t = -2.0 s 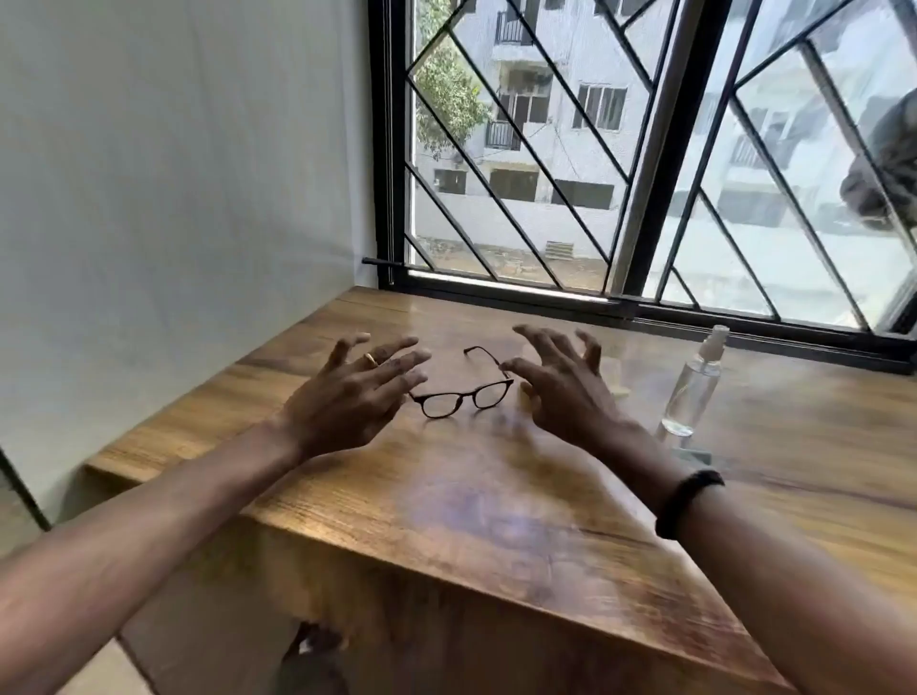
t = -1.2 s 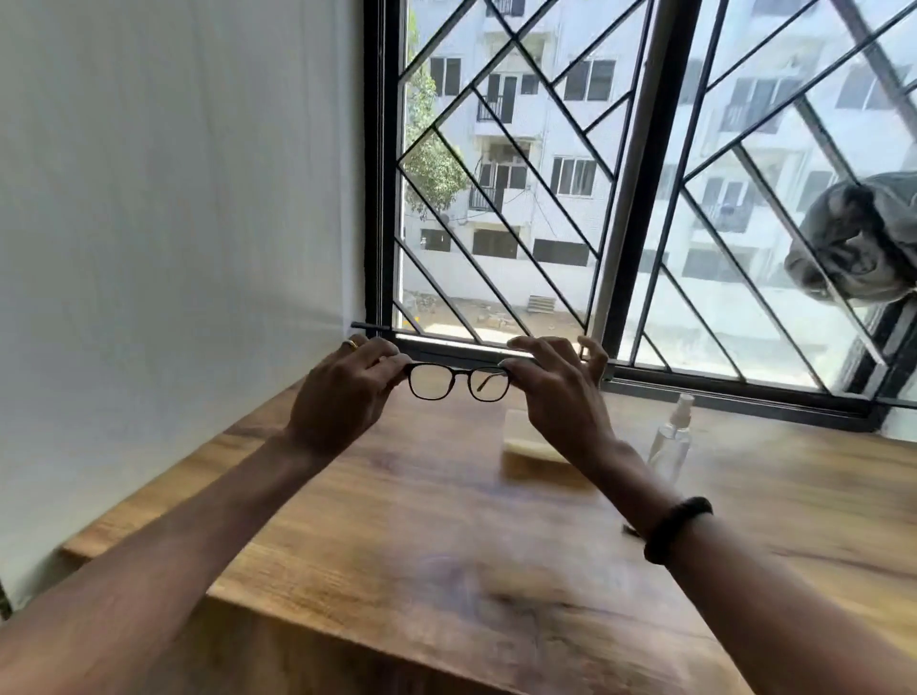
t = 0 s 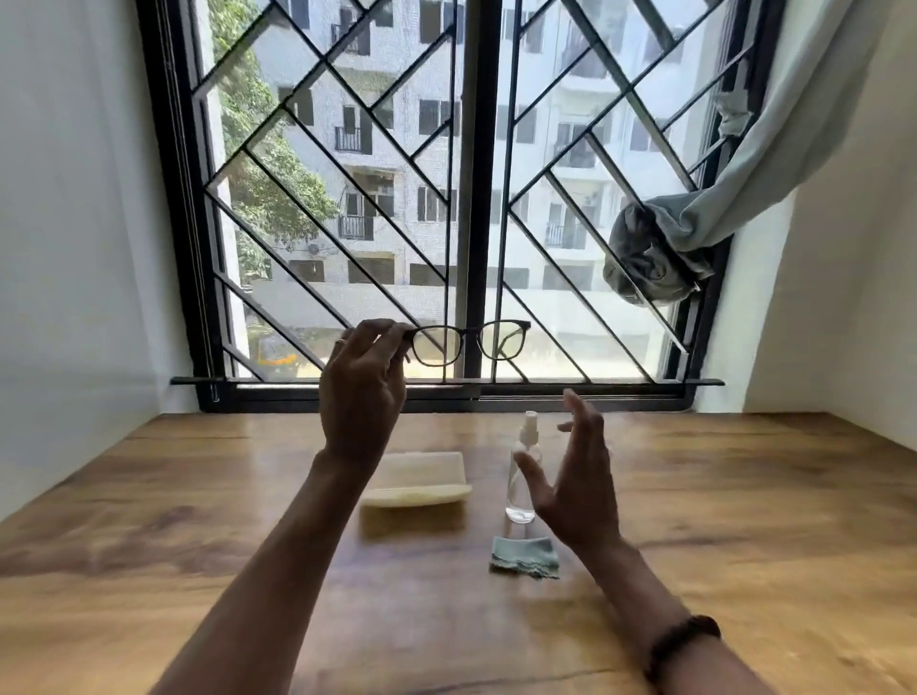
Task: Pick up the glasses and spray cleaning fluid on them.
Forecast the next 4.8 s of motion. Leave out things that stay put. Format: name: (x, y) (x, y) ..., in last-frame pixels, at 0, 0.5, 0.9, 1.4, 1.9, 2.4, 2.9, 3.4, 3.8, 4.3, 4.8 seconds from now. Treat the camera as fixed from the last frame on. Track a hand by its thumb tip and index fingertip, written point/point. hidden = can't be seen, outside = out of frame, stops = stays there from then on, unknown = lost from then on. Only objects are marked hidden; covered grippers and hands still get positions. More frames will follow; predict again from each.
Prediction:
black-framed glasses: (468, 338) (455, 346) (435, 350) (427, 355) (435, 357) (440, 359) (434, 355) (447, 366) (481, 404) (488, 405) (490, 410)
clear spray bottle: (523, 471) (523, 471) (522, 463) (473, 418) (432, 432) (433, 438) (492, 416) (496, 411) (513, 412) stops
left hand: (402, 335)/(402, 327) (391, 345)/(390, 335) (368, 349)/(368, 340) (363, 359)/(362, 351) (372, 366)/(368, 354) (377, 366)/(373, 354) (369, 363)/(367, 352) (380, 372)/(380, 359) (429, 397)/(431, 381) (441, 400)/(444, 384) (446, 403)/(452, 385)
right hand: (517, 453)/(566, 394) (489, 482)/(524, 410) (502, 483)/(528, 409) (444, 433)/(481, 352) (408, 442)/(416, 380) (409, 440)/(414, 380) (464, 413)/(485, 359) (465, 413)/(498, 348) (505, 411)/(515, 397) (509, 415)/(512, 397) (514, 413)/(517, 402)

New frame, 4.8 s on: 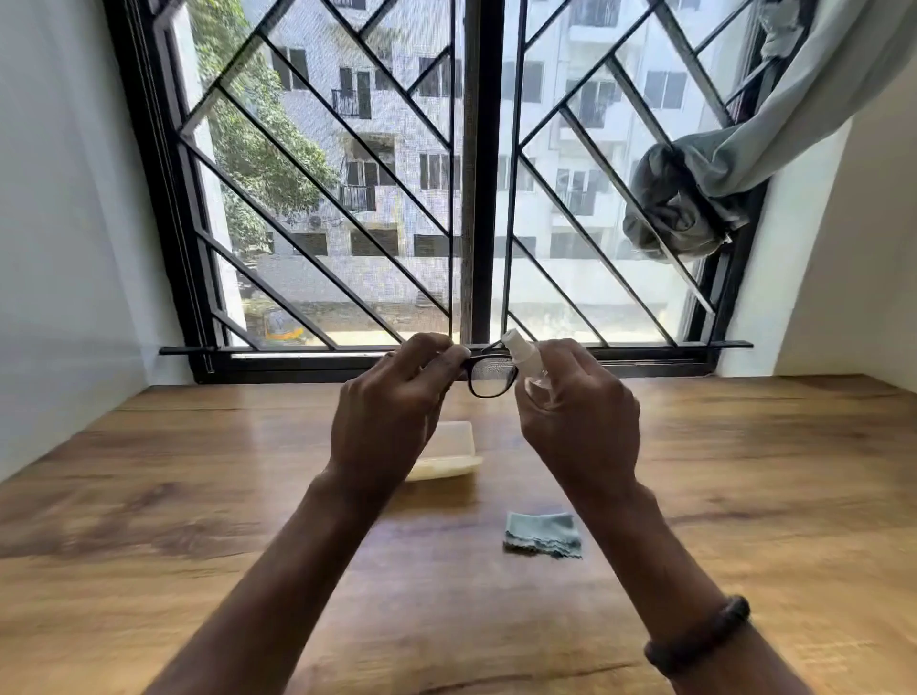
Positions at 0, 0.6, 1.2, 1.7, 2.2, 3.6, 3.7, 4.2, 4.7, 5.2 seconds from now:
black-framed glasses: (503, 371) (532, 332) (500, 356) (438, 315) (452, 338) (457, 335) (456, 333) (444, 329) (457, 343) (454, 342)
clear spray bottle: (533, 380) (573, 376) (517, 400) (512, 419) (431, 430) (484, 390) (478, 392) (555, 398) (542, 430) (535, 402)
left hand: (451, 364)/(458, 344) (462, 398)/(469, 400) (462, 392)/(473, 383) (384, 344)/(379, 333) (375, 342)/(383, 323) (383, 339)/(386, 320) (381, 341)/(385, 320) (373, 338)/(376, 320) (389, 343)/(390, 328) (386, 344)/(389, 327)
right hand: (531, 374)/(535, 362) (545, 346)/(550, 343) (501, 365)/(511, 358) (496, 391)/(499, 369) (420, 432)/(423, 368) (475, 386)/(500, 338) (469, 391)/(489, 341) (540, 374)/(579, 331) (526, 414)/(556, 390) (589, 347)/(603, 355)

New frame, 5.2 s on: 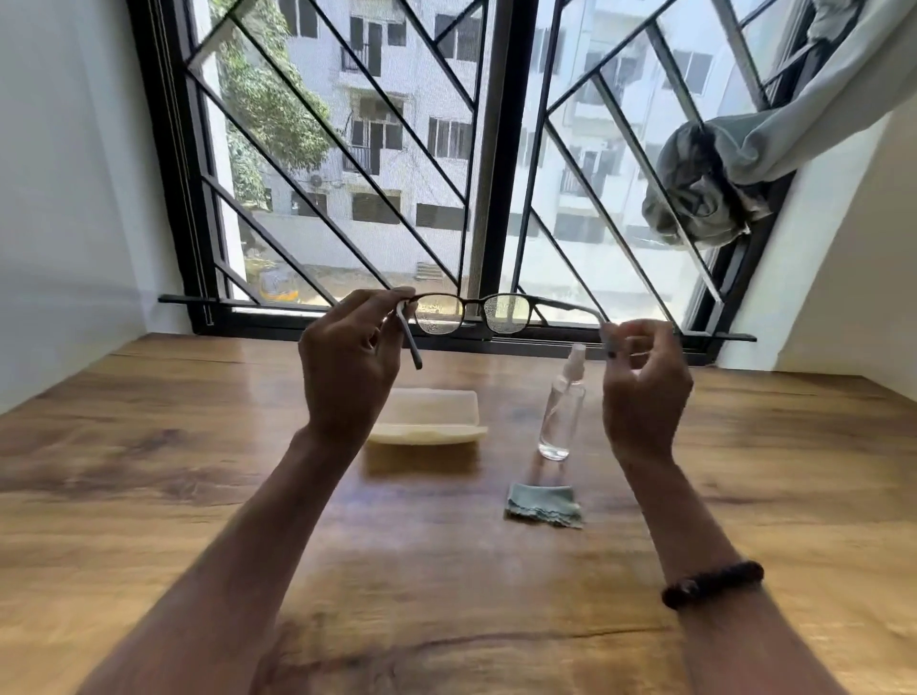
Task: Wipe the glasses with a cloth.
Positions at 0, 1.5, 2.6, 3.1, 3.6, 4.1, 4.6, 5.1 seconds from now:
black-framed glasses: (473, 310) (473, 308) (466, 307) (474, 305) (480, 315) (490, 303) (484, 308) (492, 306)
small teal cleaning cloth: (543, 504) (485, 449) (445, 281) (457, 286) (469, 292) (467, 290) (465, 289) (446, 276)
left hand: (404, 305)/(408, 288) (402, 305)/(406, 285) (418, 311)/(429, 290) (404, 311)/(419, 290) (429, 314)/(443, 298) (423, 309)/(433, 292) (417, 311)/(424, 292) (428, 313)/(441, 298)
right hand: (608, 325)/(620, 334) (500, 430)/(480, 437) (467, 311)/(467, 311) (440, 333)/(428, 314) (486, 316)/(492, 320) (455, 322)/(446, 304) (473, 333)/(470, 327) (466, 319)/(463, 308)

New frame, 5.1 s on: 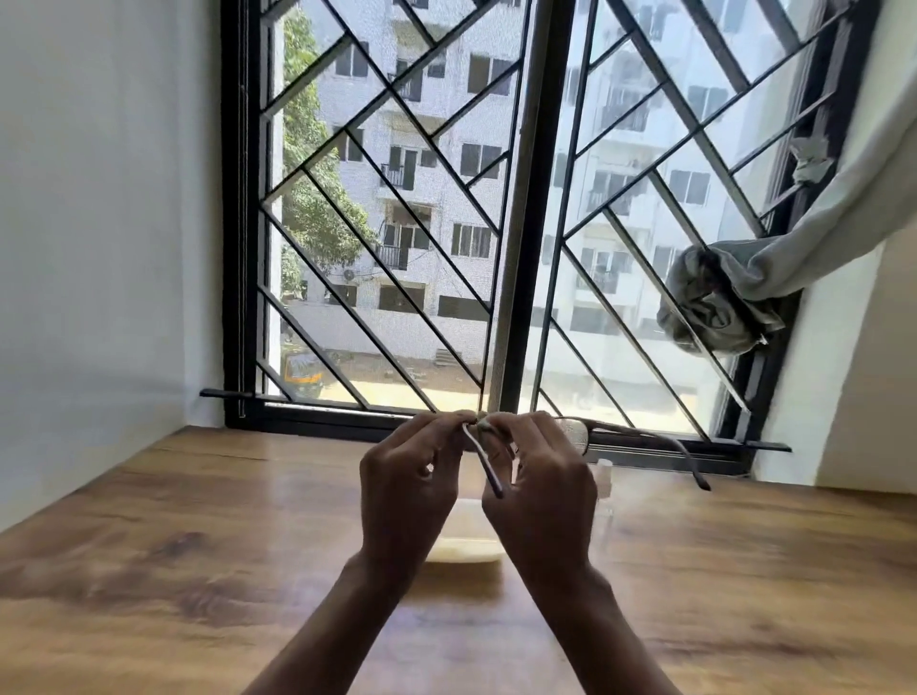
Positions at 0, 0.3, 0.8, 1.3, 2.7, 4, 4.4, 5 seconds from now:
black-framed glasses: (519, 424) (517, 423) (511, 428) (496, 421) (506, 429) (499, 435) (506, 439) (505, 428)
small teal cleaning cloth: (486, 428) (484, 430) (502, 426) (525, 417) (552, 422) (519, 428) (521, 432) (504, 412)
left hand: (457, 429)/(470, 414) (455, 427)/(463, 415) (463, 431)/(472, 415) (430, 417)/(437, 403) (440, 409)/(449, 406) (452, 428)/(459, 416) stops
right hand: (493, 436)/(490, 425) (488, 447)/(480, 437) (515, 434)/(507, 427) (542, 419)/(542, 417) (544, 431)/(553, 433) (525, 427)/(527, 427) (525, 440)/(530, 434) (520, 425)/(515, 422)

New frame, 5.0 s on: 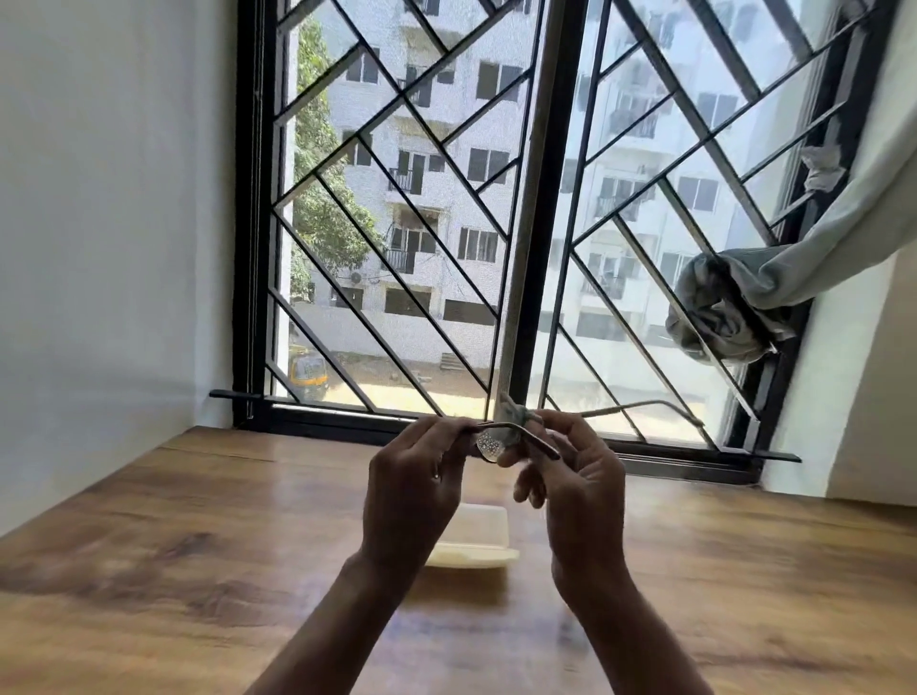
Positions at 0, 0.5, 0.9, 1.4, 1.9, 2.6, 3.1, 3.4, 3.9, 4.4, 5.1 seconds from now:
black-framed glasses: (513, 434) (533, 422) (547, 426) (513, 424) (503, 418) (497, 409) (509, 422) (499, 426) (483, 419) (505, 424) (471, 456)
small teal cleaning cloth: (513, 418) (493, 443) (510, 448) (531, 432) (601, 414) (506, 430) (529, 432) (579, 415) (589, 410) (516, 442) (526, 457)
left hand: (466, 436)/(471, 423) (481, 443)/(482, 437) (494, 449)/(488, 457) (502, 445)/(496, 437) (487, 440)/(482, 432) (481, 434)/(474, 425) (503, 446)/(495, 438) (483, 442)/(477, 433) (465, 432)/(459, 425) (505, 450)/(494, 449) (417, 404)/(424, 406)
right hand: (528, 432)/(524, 428) (493, 454)/(497, 442) (507, 456)/(508, 444) (534, 432)/(537, 444) (610, 407)/(616, 424) (510, 446)/(501, 430) (525, 441)/(533, 443) (582, 417)/(578, 416) (592, 418)/(595, 415) (507, 451)/(513, 451) (529, 476)/(514, 465)

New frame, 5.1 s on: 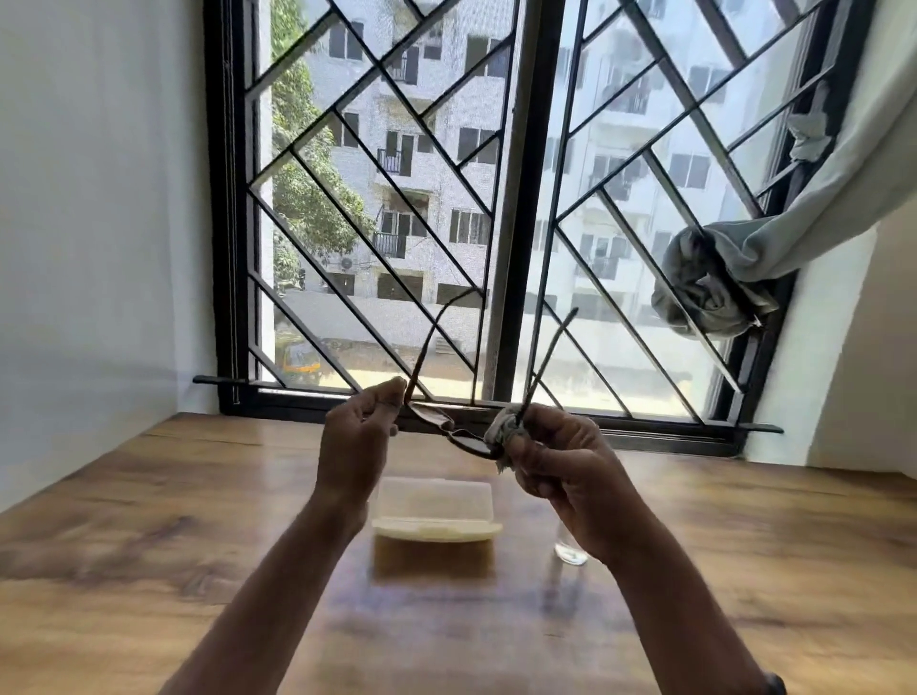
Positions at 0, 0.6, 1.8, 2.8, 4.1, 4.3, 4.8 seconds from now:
black-framed glasses: (450, 431) (455, 417) (481, 405) (441, 410) (487, 424) (500, 423) (503, 422)
small teal cleaning cloth: (503, 430) (526, 416) (502, 417) (589, 391) (506, 426) (518, 427) (542, 408)
left hand: (396, 382)/(405, 384) (400, 397)/(402, 394) (475, 428)/(471, 419) (405, 399)/(411, 389) (438, 397)/(430, 367) (409, 411)/(450, 383) (425, 406)/(435, 392)
right hand: (506, 449)/(491, 438) (522, 426)/(520, 419) (505, 414)/(502, 421) (593, 388)/(591, 390) (527, 440)/(510, 425) (540, 433)/(523, 418) (525, 410)/(521, 402)

